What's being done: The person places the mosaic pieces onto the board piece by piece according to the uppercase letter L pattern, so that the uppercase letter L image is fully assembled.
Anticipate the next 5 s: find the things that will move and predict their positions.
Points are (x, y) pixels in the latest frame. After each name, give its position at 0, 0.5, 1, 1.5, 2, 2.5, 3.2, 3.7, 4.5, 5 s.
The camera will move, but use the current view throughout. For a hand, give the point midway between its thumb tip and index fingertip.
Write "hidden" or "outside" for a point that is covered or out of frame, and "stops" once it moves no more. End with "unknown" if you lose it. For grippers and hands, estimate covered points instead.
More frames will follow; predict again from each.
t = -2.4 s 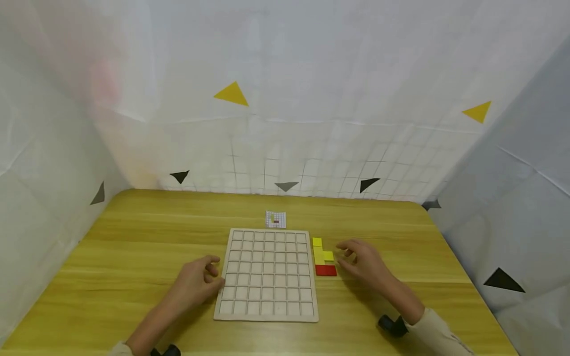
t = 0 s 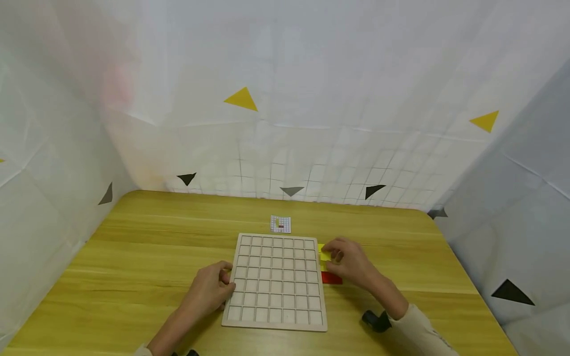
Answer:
yellow square mosaic tile: (326, 255) (312, 254) (299, 254) (292, 252) (285, 251) (276, 250) (269, 248) stops
right hand: (330, 259) (316, 258) (304, 256) (298, 254) (289, 252) (280, 251) (272, 250) (272, 252) (276, 250) (291, 243)

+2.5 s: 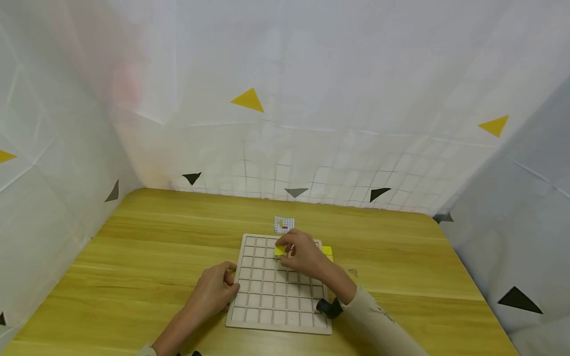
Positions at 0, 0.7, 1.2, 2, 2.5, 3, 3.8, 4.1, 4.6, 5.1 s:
right hand: (284, 253) (276, 251) (275, 253) (279, 251) (294, 245) (312, 244) (332, 248) (334, 247) stops

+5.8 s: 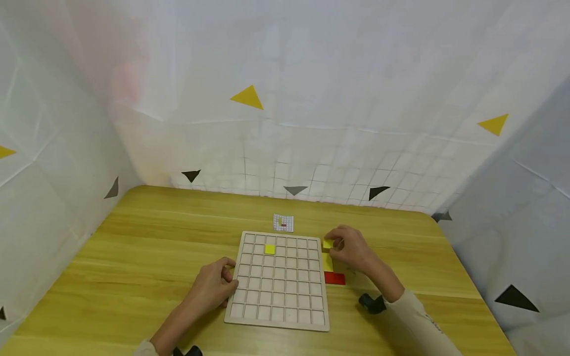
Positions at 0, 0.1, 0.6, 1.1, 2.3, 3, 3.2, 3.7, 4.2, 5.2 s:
yellow square mosaic tile: (328, 244) (326, 243) (315, 244) (304, 247) (281, 254) (269, 258) stops
right hand: (334, 246) (333, 246) (320, 247) (310, 250) (286, 258) (275, 260) (274, 261) (274, 261) (283, 257) (319, 252)

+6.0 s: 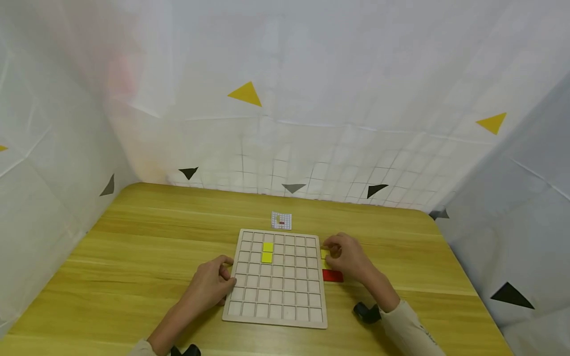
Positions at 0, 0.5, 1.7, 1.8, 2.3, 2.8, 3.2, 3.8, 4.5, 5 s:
pale yellow square mosaic tile: (324, 254) (326, 253) (330, 250) (331, 250) (328, 248) (318, 249) (307, 250) (296, 253) (283, 259) (275, 263)
right hand: (331, 253) (334, 254) (336, 253) (337, 252) (333, 250) (323, 251) (312, 253) (301, 255) (290, 261) (279, 264)

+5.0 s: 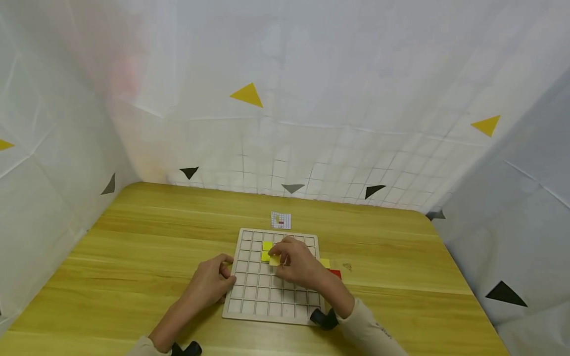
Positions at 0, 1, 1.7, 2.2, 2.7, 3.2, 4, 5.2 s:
pale yellow square mosaic tile: (274, 261) (266, 266) stops
right hand: (279, 263) (271, 268) (270, 269) (280, 260) (296, 252) (312, 249) (329, 257) (332, 260)

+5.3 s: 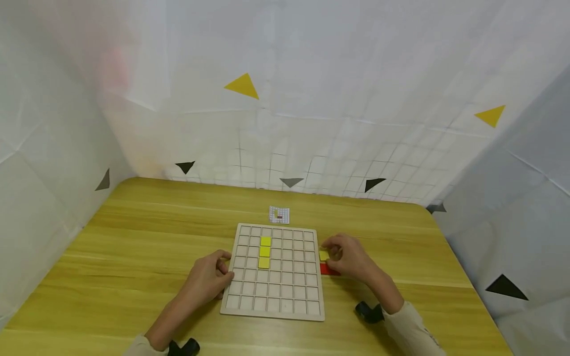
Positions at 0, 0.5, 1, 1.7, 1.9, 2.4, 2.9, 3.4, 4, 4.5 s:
pale yellow square mosaic tile: (324, 255) (324, 254) (324, 253) (324, 248) (320, 248) (314, 247) (306, 251) (300, 256) (292, 260) (286, 264)
right hand: (331, 256) (328, 256) (328, 255) (327, 250) (325, 250) (318, 249) (309, 253) (304, 257) (295, 263) (290, 266)

